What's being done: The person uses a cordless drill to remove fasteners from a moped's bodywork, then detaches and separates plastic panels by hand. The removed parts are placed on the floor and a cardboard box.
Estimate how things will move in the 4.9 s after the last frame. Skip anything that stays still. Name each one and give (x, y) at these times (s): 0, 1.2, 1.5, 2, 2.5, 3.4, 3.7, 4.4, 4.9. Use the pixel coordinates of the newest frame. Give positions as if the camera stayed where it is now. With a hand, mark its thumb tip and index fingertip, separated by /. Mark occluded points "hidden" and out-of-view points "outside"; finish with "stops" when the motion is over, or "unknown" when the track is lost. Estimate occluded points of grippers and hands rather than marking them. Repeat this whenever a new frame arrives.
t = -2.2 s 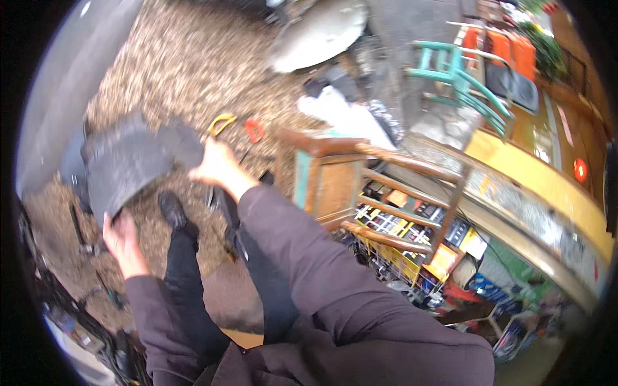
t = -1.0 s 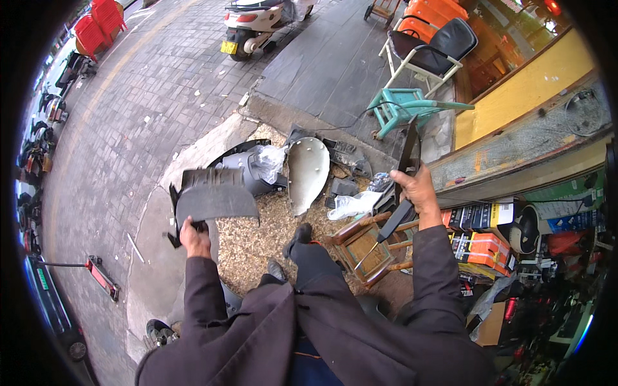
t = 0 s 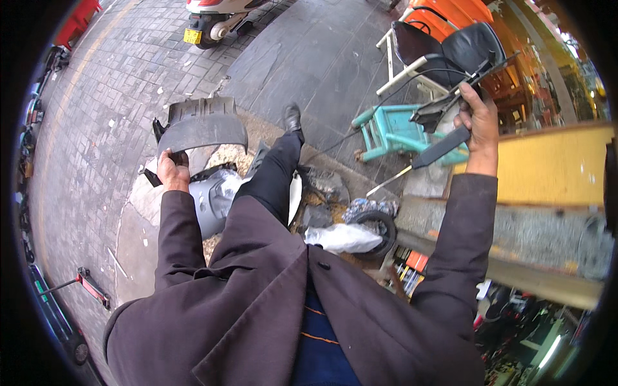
large curved black plastic fender panel: (201, 128) (180, 17) (166, 17) (151, 75) (198, 109) (190, 150) (258, 183) (269, 176) (273, 164)
flat triangular black plastic fragment: (456, 95) outside (166, 25) (157, 82) (207, 117) (265, 131) (281, 136) hidden hidden
black corded soldering iron: (439, 150) outside outside hidden hidden hidden (271, 148) hidden hidden
white power strip with black cable: (223, 85) (223, 85) (223, 85) (223, 85) (223, 85) (223, 85) (223, 85) (214, 100) (210, 84)
left hand: (168, 150)/(167, 150) (192, 19)/(190, 21) (180, 23)/(174, 27) (166, 71)/(158, 86) (200, 115)/(206, 130) (206, 137)/(192, 147) (258, 154)/(265, 175) (279, 156)/(290, 173) (298, 147)/(305, 166)
right hand: (460, 85)/(463, 87) outside (188, 14)/(178, 14) (172, 62)/(160, 70) (159, 69)/(160, 74) (219, 85)/(216, 91) (217, 119)/(215, 125) (224, 111)/(225, 110) (236, 91)/(237, 90)

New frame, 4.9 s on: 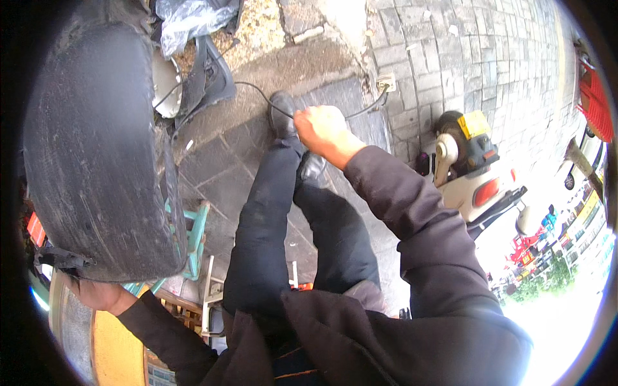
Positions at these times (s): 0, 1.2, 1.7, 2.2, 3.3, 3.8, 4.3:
large curved black plastic fender panel: (101, 154) (95, 155) (115, 281) (257, 354) (172, 86) (163, 49) (164, 55)
flat triangular black plastic fragment: hidden hidden hidden hidden (53, 152) (70, 77) (73, 86)
white power strip with black cable: (386, 84) (348, 102) stops
right hand: (302, 127)/(305, 128) (277, 209)/(287, 201) (242, 233)/(264, 209) (212, 201)/(222, 186) (368, 158)/(368, 156) (374, 109)/(376, 103) (363, 102)/(362, 96)

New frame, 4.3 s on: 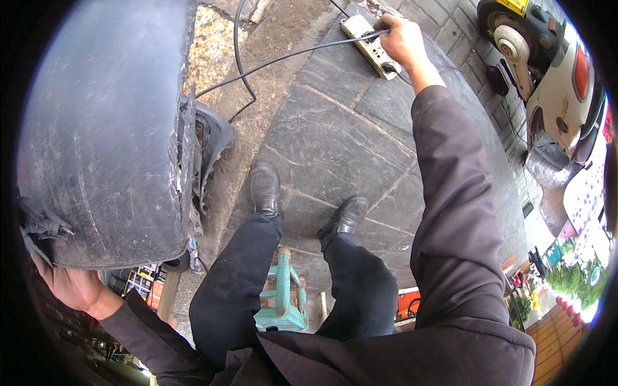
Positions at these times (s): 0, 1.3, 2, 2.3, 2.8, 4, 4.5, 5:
large curved black plastic fender panel: (106, 140) (403, 307) outside outside (363, 363) (417, 360) outside (343, 359)
flat triangular black plastic fragment: (39, 227) (150, 307) (194, 356) outside (242, 369) (318, 357) (254, 360) (227, 322)
black corded soldering iron: hidden hidden hidden hidden hidden (355, 246) (414, 253) (466, 267)
left hand: (42, 257)/(36, 222) (131, 366)/(112, 294) (162, 381)/(138, 349) outside (218, 378)/(208, 362) (284, 369)/(310, 360) (218, 371)/(223, 362) (199, 338)/(200, 322)
right hand: (384, 32)/(376, 25) (342, 215)/(346, 214) (368, 232)/(373, 232) (420, 232)/(428, 224) (324, 297)/(350, 272) (339, 255)/(352, 240) (430, 250)/(435, 241) (486, 269)/(486, 258)

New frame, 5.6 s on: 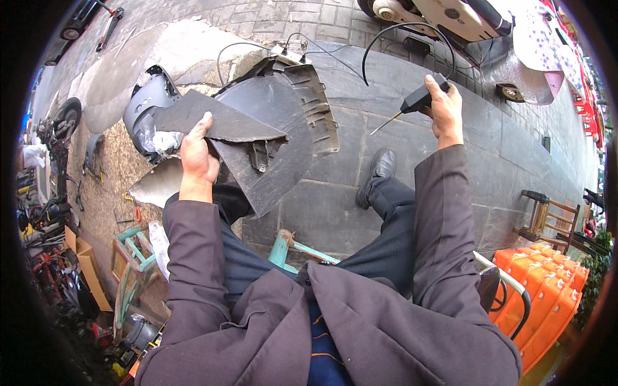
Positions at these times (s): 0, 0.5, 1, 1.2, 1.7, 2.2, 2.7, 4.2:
large curved black plastic fender panel: (275, 125) (296, 146) (307, 162) (316, 164) (320, 168) (317, 170) (315, 172) (319, 184)
flat triangular black plastic fragment: (222, 123) (257, 133) (272, 149) (275, 158) (279, 174) (281, 174) (270, 127) (287, 120)
left hand: (204, 116)/(209, 108) (247, 127)/(251, 123) (263, 141)/(268, 141) (265, 149)/(271, 149) (270, 171)/(276, 173) (268, 185)/(268, 194) (248, 140)/(250, 141) (298, 165)/(292, 149)
right hand: (427, 77)/(430, 83) (429, 75)/(429, 83) (422, 79)/(423, 78) (420, 81)/(422, 79) (416, 80)/(424, 75) (414, 84)/(425, 70) (419, 84)/(429, 72) (411, 98)/(420, 87)

